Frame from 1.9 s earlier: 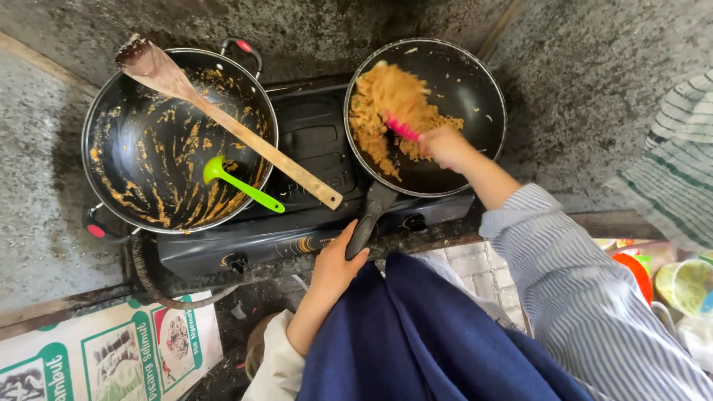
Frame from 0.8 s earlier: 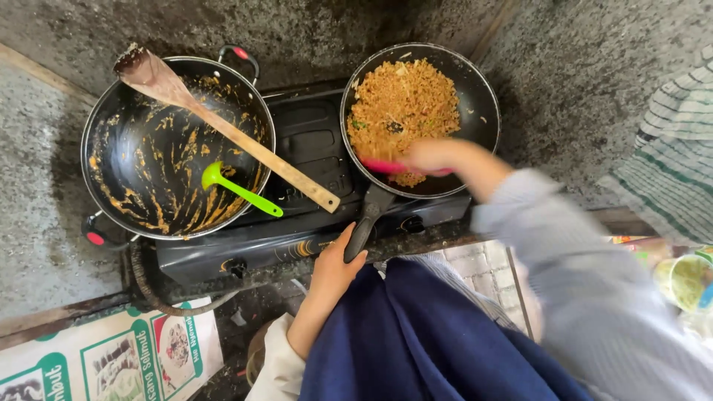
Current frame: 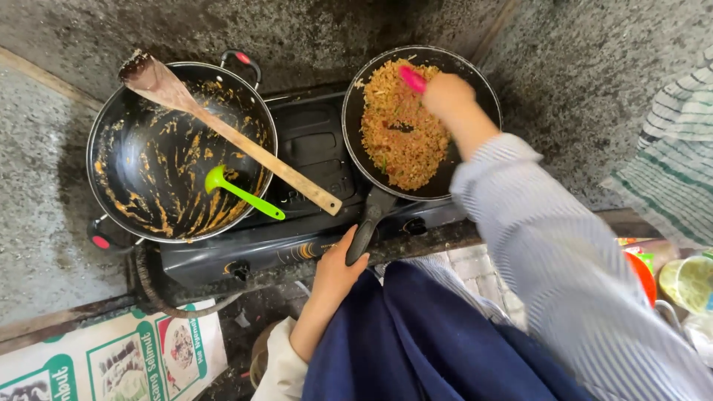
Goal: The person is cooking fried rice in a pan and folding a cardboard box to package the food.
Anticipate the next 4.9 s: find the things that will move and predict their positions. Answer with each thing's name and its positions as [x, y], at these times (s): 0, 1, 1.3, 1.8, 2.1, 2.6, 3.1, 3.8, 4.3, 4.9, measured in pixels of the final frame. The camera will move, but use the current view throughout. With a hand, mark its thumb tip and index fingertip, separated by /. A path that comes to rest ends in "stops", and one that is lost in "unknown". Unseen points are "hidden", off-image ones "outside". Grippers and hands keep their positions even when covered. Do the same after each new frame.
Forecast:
pink plastic spoon: [418, 84] [377, 130] [435, 98] [425, 84] [454, 104] [485, 154] [457, 127] [419, 101] [421, 115] [432, 127]
fried rice: [403, 125] [414, 110] [414, 112] [412, 122] [408, 127] [408, 129] [400, 123] [398, 139] [397, 143] [392, 144]
right hand: [430, 102]/[434, 109] [389, 137]/[398, 154] [442, 110]/[443, 129] [436, 110]/[435, 113] [468, 119]/[477, 128] [488, 149]/[503, 147] [475, 126]/[480, 131] [441, 105]/[444, 107] [438, 124]/[442, 125] [458, 132]/[461, 133]

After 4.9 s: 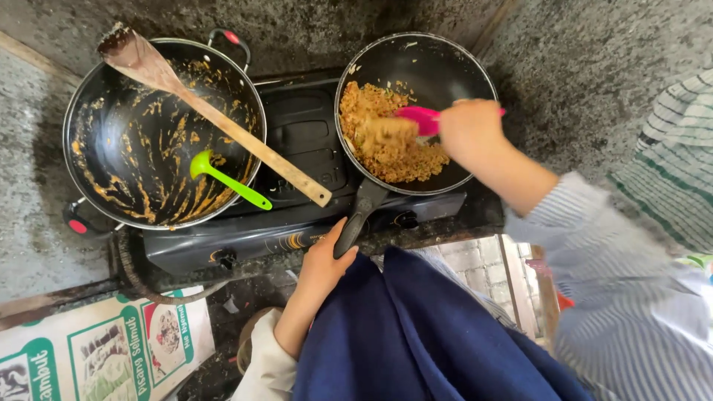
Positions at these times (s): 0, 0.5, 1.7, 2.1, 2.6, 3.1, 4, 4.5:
pink plastic spoon: [428, 120] [413, 133] [418, 73] [425, 125] [467, 107] [466, 111] [385, 148] [382, 154]
fried rice: [387, 136] [384, 117] [405, 111] stops
left hand: [355, 248]/[343, 220] [357, 246]/[345, 221] [360, 249]/[348, 220] [339, 236]/[347, 222] [412, 223]/[410, 237] [420, 228]/[406, 235] [392, 198]/[403, 213] [390, 199]/[400, 215]
right hand: [454, 126]/[457, 128] [424, 135]/[428, 153] [431, 103]/[431, 112] [441, 130]/[451, 134] [481, 136]/[488, 125] [479, 147]/[484, 138] [460, 122]/[459, 119] [466, 103]/[467, 102]

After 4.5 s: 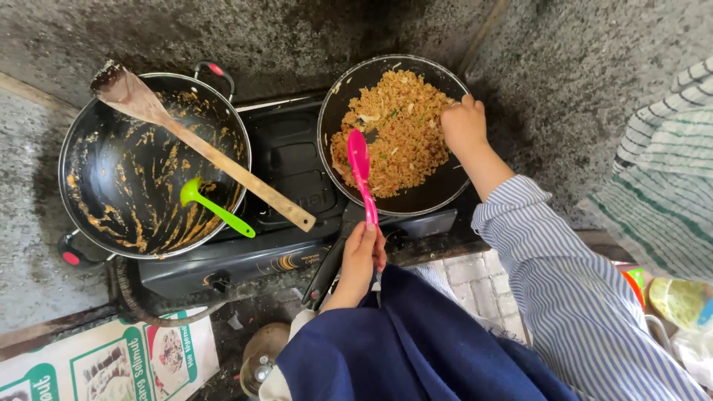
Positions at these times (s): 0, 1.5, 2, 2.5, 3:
pink plastic spoon: [362, 178] [360, 180] [390, 177] [440, 115] [401, 99]
left hand: [371, 223]/[382, 239] [369, 226]/[379, 240] [415, 244]/[421, 242] [348, 287]/[315, 248] [341, 284]/[328, 255]
right hand: [450, 121]/[452, 119] [453, 263]/[448, 256] [404, 200]/[401, 206] [452, 141]/[451, 147] [413, 109]/[409, 109]

